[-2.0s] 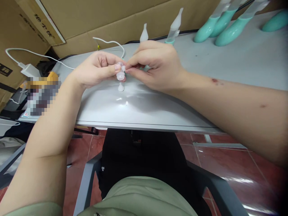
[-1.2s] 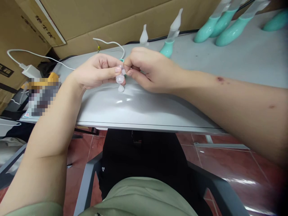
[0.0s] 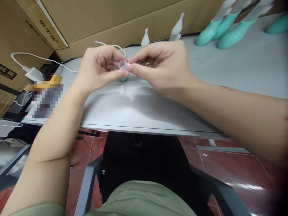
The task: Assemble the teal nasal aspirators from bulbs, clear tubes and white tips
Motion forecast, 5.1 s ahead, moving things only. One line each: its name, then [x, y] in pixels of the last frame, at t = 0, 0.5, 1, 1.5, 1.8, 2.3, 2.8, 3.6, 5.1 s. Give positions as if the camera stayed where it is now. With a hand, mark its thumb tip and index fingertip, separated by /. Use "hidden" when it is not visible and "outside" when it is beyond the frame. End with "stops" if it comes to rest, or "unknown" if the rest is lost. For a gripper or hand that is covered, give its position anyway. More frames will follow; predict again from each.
left hand: [132, 78]/[120, 68] [137, 79]/[122, 71] [133, 82]/[120, 72] [132, 79]/[122, 69] [129, 74]/[119, 65] [130, 74]/[122, 63] [135, 69]/[126, 62] [132, 60]/[129, 59] [133, 70]/[127, 69]
right hand: [113, 63]/[128, 70] [114, 65]/[132, 70] [117, 69]/[133, 74] [118, 68]/[133, 67] [127, 67]/[128, 68] [127, 66]/[128, 67] [123, 67]/[128, 67] [126, 62]/[129, 69] [123, 64]/[132, 69]

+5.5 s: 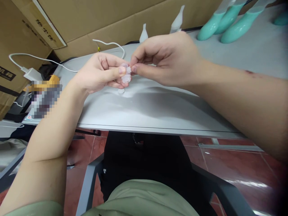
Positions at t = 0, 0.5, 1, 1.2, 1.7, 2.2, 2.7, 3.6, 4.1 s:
clear plastic connector tube: [126, 74] [125, 73] [123, 73] [122, 75] [120, 72] [121, 72] [115, 67] [119, 83] [119, 83]
left hand: [130, 74]/[126, 75] [136, 76]/[126, 76] [128, 73]/[124, 75] [133, 75]/[124, 76] [129, 76]/[123, 75] [132, 74]/[123, 75] [123, 69]/[117, 65] [119, 81]/[117, 71] [125, 92]/[119, 89]
right hand: [129, 70]/[134, 71] [132, 63]/[128, 66] [129, 64]/[129, 73] [132, 66]/[134, 72] [130, 68]/[130, 67] [125, 64]/[129, 71] [136, 65]/[137, 69] [141, 79]/[130, 80] [140, 80]/[132, 83]

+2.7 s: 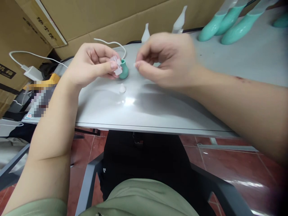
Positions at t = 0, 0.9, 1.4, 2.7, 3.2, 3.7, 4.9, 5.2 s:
clear plastic connector tube: [117, 66] [120, 82] stops
white silicone tip: [122, 88] [122, 88] [122, 89] [130, 59] [130, 59] [129, 59] [118, 79] [120, 91]
left hand: [125, 68]/[119, 64] [120, 80]/[118, 70] [126, 91]/[120, 89] [144, 70]/[134, 60] [138, 67]/[130, 61] [137, 63]/[128, 62] [120, 84]/[119, 78] [118, 95]/[118, 94]
right hand: [137, 64]/[139, 69] [142, 79]/[131, 79] [141, 79]/[133, 82] [130, 62]/[129, 58] [120, 64]/[134, 60] [119, 59]/[131, 58] [139, 87]/[133, 89] [136, 89]/[130, 92]

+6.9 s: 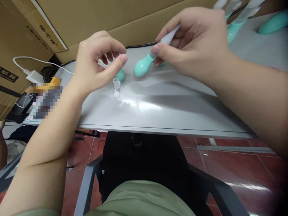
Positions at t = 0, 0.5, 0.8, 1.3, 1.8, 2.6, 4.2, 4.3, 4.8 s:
teal bulb: [144, 66] [146, 49] [141, 59] [143, 60] [143, 59] [146, 63] hidden hidden [142, 78]
clear plastic connector tube: [156, 52] [161, 42] [154, 56] [156, 58] [158, 57] [164, 47] [151, 69] [150, 71] [142, 71]
white silicone tip: [169, 37] [185, 30] [173, 47] [177, 48] hidden hidden [166, 56] [166, 57] [174, 54]
left hand: [122, 68]/[123, 59] [145, 56]/[145, 54] [149, 64]/[138, 65] [145, 66]/[136, 68] [146, 65]/[137, 69] [147, 71]/[149, 67] unknown
right hand: [144, 53]/[159, 48] [146, 38]/[169, 35] [140, 60]/[156, 58] [144, 64]/[159, 56] [143, 53]/[160, 52] [156, 41]/[172, 39] [137, 63]/[162, 60] [136, 63]/[162, 60] [144, 67]/[163, 63]

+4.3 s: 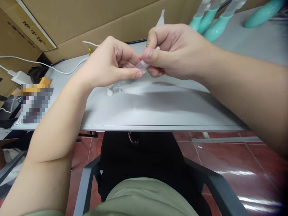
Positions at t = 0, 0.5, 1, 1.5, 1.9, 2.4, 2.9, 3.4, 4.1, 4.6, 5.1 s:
clear plastic connector tube: [141, 67] [133, 67] [130, 71] [132, 64] [133, 57] [135, 62] [136, 67] [134, 66] [135, 70] [133, 73] [134, 81]
white silicone tip: [155, 51] [163, 47] [137, 92] stops
left hand: [152, 81]/[138, 76] [137, 79]/[131, 74] [134, 84]/[127, 76] [147, 78]/[130, 67] [146, 71]/[130, 63] [154, 64]/[136, 67] [152, 79]/[138, 70] [151, 75]/[136, 69] [153, 81]/[137, 72] [139, 84]/[134, 76] [133, 88]/[132, 84]
right hand: [127, 59]/[153, 55] [135, 63]/[154, 58] [133, 99]/[136, 96] [128, 68]/[143, 65] [129, 64]/[142, 61] [135, 57]/[141, 62] [133, 63]/[145, 68] [135, 62]/[141, 63] [135, 69]/[143, 70] [145, 68]/[149, 66] [146, 84]/[141, 83]

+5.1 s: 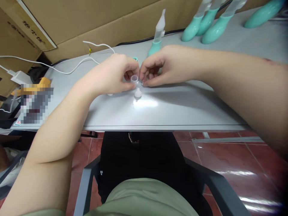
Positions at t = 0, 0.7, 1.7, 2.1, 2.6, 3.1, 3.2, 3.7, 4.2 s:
white silicone tip: [138, 94] [138, 94] [144, 46] [140, 47] [141, 45] [140, 45] [140, 44] [139, 46] [143, 42]
left hand: [133, 88]/[132, 84] [134, 93]/[142, 87] [143, 50]/[133, 64] [193, 47]/[183, 38] [146, 53]/[137, 58] [137, 53]/[127, 62] [134, 50]/[128, 59] [137, 51]/[125, 59] [150, 56]/[130, 61]
right hand: [147, 84]/[142, 83] [147, 78]/[143, 80] [132, 48]/[147, 46] [130, 54]/[145, 43] [130, 48]/[149, 47] [136, 46]/[149, 43] [136, 44]/[142, 42] [135, 43]/[146, 46] [132, 44]/[149, 39]

